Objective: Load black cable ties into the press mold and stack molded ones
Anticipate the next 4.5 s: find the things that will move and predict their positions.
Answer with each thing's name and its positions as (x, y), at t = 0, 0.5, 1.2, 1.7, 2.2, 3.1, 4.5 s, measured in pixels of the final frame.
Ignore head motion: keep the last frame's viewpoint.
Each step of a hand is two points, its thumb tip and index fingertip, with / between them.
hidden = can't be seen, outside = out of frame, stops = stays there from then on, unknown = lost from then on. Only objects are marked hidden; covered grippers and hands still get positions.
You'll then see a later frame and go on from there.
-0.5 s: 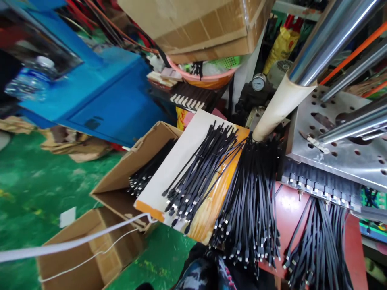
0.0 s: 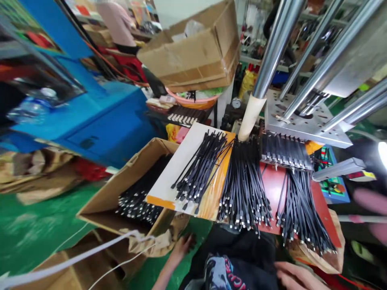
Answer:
bunch of black cables: (285, 151) (281, 149) (311, 205) (296, 233) (266, 245) hidden hidden
left hand: (208, 232)/(206, 239) (253, 265)/(253, 261) (290, 238)/(298, 217) (302, 253)/(293, 270) (265, 280)/outside (215, 197)/(213, 187) (291, 224)/(280, 240)
right hand: (289, 287)/(279, 270) (286, 136)/(285, 134) (335, 209)/(329, 211) outside unknown

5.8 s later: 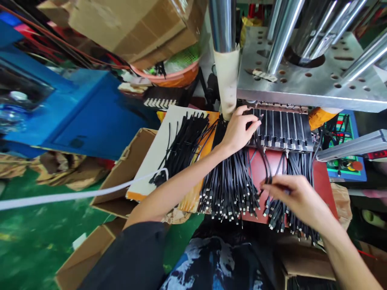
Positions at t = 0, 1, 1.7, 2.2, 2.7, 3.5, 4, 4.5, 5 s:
pair of flat black cables: (261, 155) (256, 126) (258, 121) (255, 126) stops
pair of flat black cables: hidden hidden hidden hidden (249, 215) (278, 203) (273, 207) (270, 205) (271, 160)
left hand: (259, 121)/(259, 125) (251, 151)/(259, 139) (260, 120)/(258, 110) (234, 159)/(225, 163) (262, 189)/(260, 203) (288, 195)/(287, 192) (284, 193)/(280, 194) (288, 194)/(286, 197) (258, 114)/(258, 115)
right hand: (261, 187)/(272, 199) (255, 118)/(257, 113) (266, 110)/(259, 105) (276, 177)/(282, 179) (278, 204)/(278, 212) (264, 212)/(257, 211) (281, 212)/(274, 199) (269, 201)/(267, 213) (269, 162)/(281, 174)

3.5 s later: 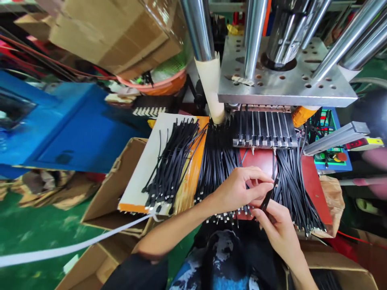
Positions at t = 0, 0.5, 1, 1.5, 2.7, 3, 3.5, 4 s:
pair of flat black cables: (267, 199) (262, 203) (258, 202) (259, 159) (257, 126) (260, 127) (255, 126) (255, 126)
left hand: (273, 190)/(273, 188) (269, 189)/(266, 190) (271, 189)/(271, 192) (244, 116)/(244, 117) (260, 144)/(259, 126) (255, 121)/(256, 113) (227, 160)/(220, 165) (221, 167)/(212, 174)
right hand: (254, 209)/(249, 209) (270, 208)/(263, 196) (258, 199)/(258, 210) (255, 160)/(267, 171) (269, 131)/(259, 122) (263, 112)/(257, 109) (277, 173)/(286, 174) (291, 180)/(293, 183)

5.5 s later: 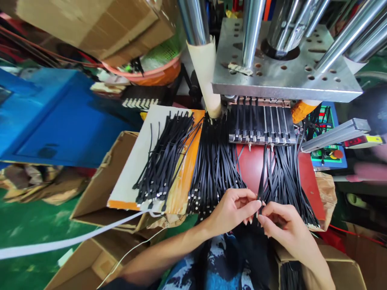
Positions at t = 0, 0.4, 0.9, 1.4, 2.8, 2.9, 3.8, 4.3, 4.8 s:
pair of flat black cables: (260, 208) (264, 193) (264, 203) (262, 200) (274, 118) (273, 119) (271, 121) (274, 123) (274, 123)
left hand: (266, 206)/(260, 210) (260, 219)/(256, 225) (277, 186)/(274, 188) (284, 189)/(266, 183) (266, 149)/(270, 136) (269, 152)/(272, 136) (269, 107)/(266, 106) (220, 167)/(214, 172) (240, 185)/(233, 197)
right hand: (257, 218)/(261, 229) (264, 200)/(261, 201) (264, 198)/(261, 198) (261, 197)/(260, 204) (266, 111)/(276, 117) (267, 109)/(276, 116) (275, 102)/(270, 98) (273, 182)/(279, 186) (257, 209)/(259, 219)

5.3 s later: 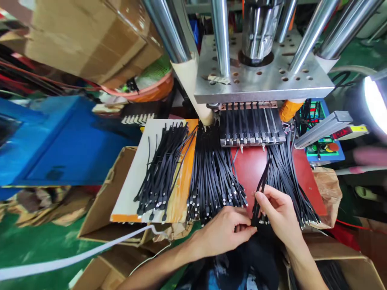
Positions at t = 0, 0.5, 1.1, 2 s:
pair of flat black cables: (260, 197) (256, 202) (268, 156) (273, 123)
left hand: (258, 231)/(250, 236) (269, 189)/(264, 197) (260, 116)/(255, 127) (274, 150)/(277, 135)
right hand: (257, 195)/(257, 208) (257, 203)/(252, 208) (266, 178)/(273, 188) (272, 120)/(271, 113)

